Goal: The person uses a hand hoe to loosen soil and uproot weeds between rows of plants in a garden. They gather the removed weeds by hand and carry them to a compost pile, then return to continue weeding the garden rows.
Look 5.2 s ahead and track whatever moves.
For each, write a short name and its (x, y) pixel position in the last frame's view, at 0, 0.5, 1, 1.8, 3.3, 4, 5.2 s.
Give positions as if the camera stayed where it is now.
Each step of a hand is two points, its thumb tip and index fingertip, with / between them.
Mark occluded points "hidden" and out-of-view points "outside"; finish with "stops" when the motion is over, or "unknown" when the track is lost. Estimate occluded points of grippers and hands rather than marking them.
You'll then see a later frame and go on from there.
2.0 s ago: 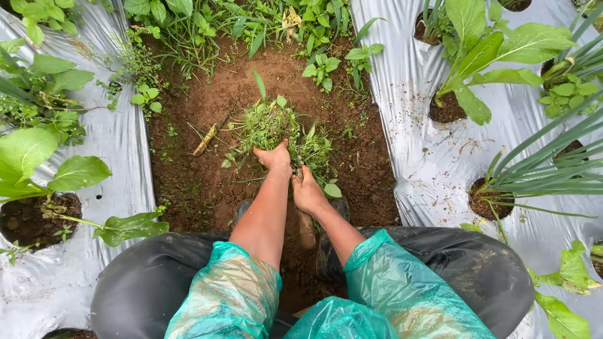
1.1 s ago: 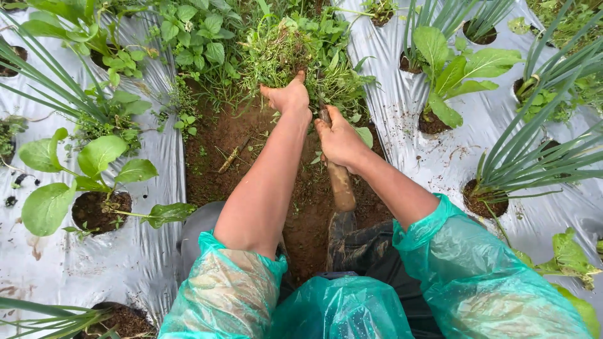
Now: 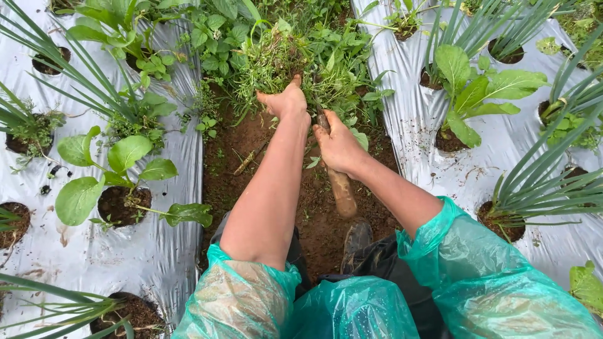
hand hoe with wooden handle: (322, 122) (321, 77) (310, 70) outside hidden outside hidden
bunch of uprooted weeds: (294, 64) (300, 34) (292, 38) outside outside hidden hidden
left hand: (300, 77)/(259, 94) (303, 48)/(268, 67) (293, 54)/(256, 76) outside/(203, 22) outside unknown
right hand: (317, 129)/(323, 117) (317, 82)/(322, 70) (306, 72)/(312, 66) outside unknown

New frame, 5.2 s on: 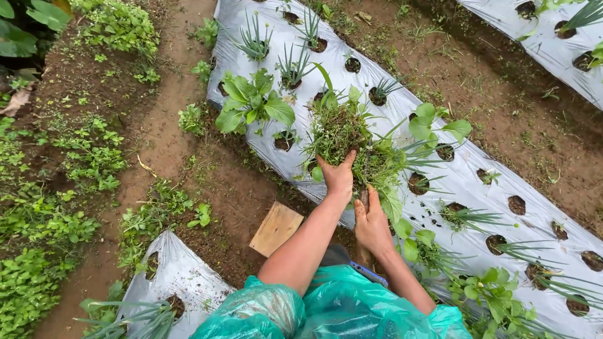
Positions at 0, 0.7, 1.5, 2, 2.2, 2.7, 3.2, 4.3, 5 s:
hand hoe with wooden handle: (364, 200) (346, 177) (234, 127) (126, 103) (105, 95) (85, 63) (57, 18) outside outside
bunch of uprooted weeds: (353, 141) (321, 125) (193, 85) (75, 69) (54, 65) (31, 38) outside outside outside
left hand: (354, 152)/(316, 157) (325, 133)/(288, 150) (206, 94)/(188, 122) (88, 71)/(87, 113) (72, 71)/(76, 111) (46, 44)/(54, 87) (15, 4)/(27, 51) outside outside
right hand: (358, 199)/(366, 185) (341, 180)/(344, 163) (227, 130)/(233, 116) (115, 107)/(126, 93) (95, 99)/(104, 87) (74, 65)/(86, 55) (50, 18)/(56, 13) outside outside

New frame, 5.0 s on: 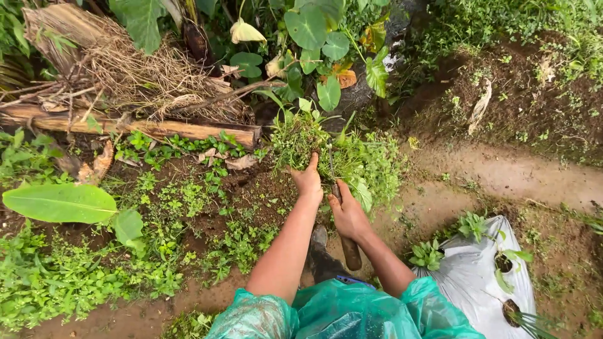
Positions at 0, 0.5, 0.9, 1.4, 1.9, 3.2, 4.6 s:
hand hoe with wooden handle: (336, 192) (337, 134) (333, 101) (336, 67) (337, 77) (336, 92) (386, 155)
bunch of uprooted weeds: (318, 147) (313, 99) (308, 65) (309, 45) (290, 49) hidden hidden
left hand: (317, 154)/(286, 169) (314, 105)/(288, 129) (308, 73)/(290, 100) (295, 70)/(273, 80) (305, 49)/(298, 26) (307, 80)/(298, 59) (341, 137)/(334, 131)
right hand: (332, 196)/(335, 181) (332, 136)/(335, 126) (330, 104)/(330, 93) (331, 70)/(336, 55) (331, 84)/(333, 65) (327, 98)/(330, 80) (378, 159)/(386, 145)

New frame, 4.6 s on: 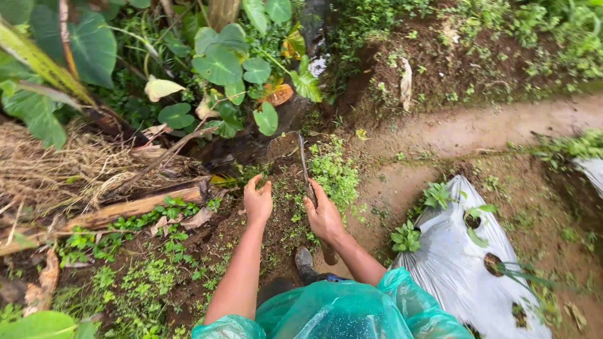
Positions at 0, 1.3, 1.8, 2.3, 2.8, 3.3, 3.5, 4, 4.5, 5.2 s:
hand hoe with wooden handle: (310, 190) (363, 309) outside outside outside outside outside outside outside outside
left hand: (267, 182)/(261, 177) (320, 257)/(320, 248) (366, 312)/(365, 301) outside outside outside outside outside outside outside
right hand: (303, 198)/(308, 179) (350, 313)/(366, 296) outside outside outside outside outside outside outside outside

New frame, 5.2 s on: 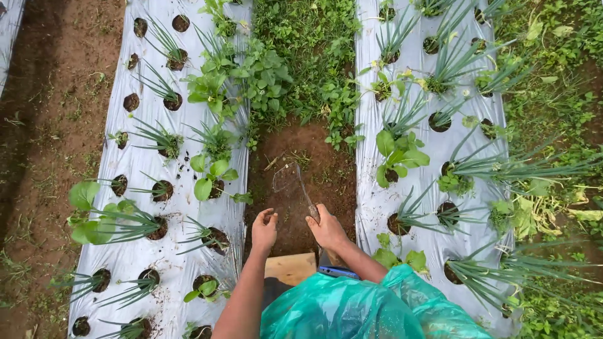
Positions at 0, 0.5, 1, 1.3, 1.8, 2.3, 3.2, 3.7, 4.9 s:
hand hoe with wooden handle: (313, 211) (340, 178) (332, 170) (325, 173) (323, 173) (334, 168) (327, 152) (322, 156) (315, 162)
left hand: (274, 215)/(273, 212) (288, 187)/(286, 184) (282, 174)/(283, 173) (277, 173)/(277, 173) (284, 177)/(284, 178) (291, 173)/(290, 174) (300, 155)/(299, 153) (294, 155)/(296, 152) (297, 177)/(292, 170)
right hand: (309, 217)/(315, 210) (335, 182)/(341, 179) (326, 173)/(331, 175) (322, 174)/(326, 178) (319, 174)/(323, 179) (331, 168)/(331, 173) (325, 155)/(327, 156) (322, 159)/(322, 161) (316, 165)/(316, 167)

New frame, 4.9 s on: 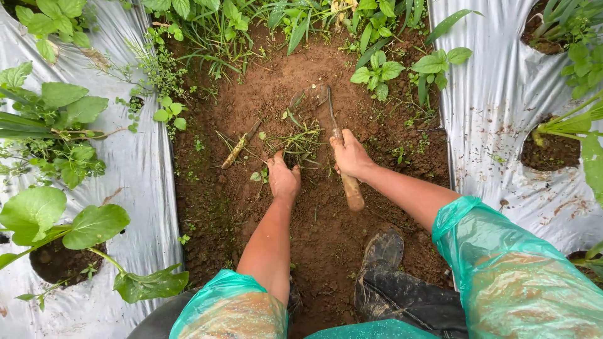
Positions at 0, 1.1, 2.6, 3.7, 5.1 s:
hand hoe with wooden handle: (337, 135) (317, 141) (344, 151) (331, 187) (331, 187)
short yellowish stick: (238, 148) (238, 148) (239, 151) (267, 125) (166, 117)
left hand: (295, 169)/(282, 155) (264, 177)/(252, 170) (265, 152)/(257, 143) (286, 137)/(278, 131) (172, 155)/(159, 144)
right hand: (337, 140)/(336, 144) (317, 146)/(319, 151) (345, 153)/(346, 163) (271, 152)/(283, 137) (184, 137)/(192, 127)

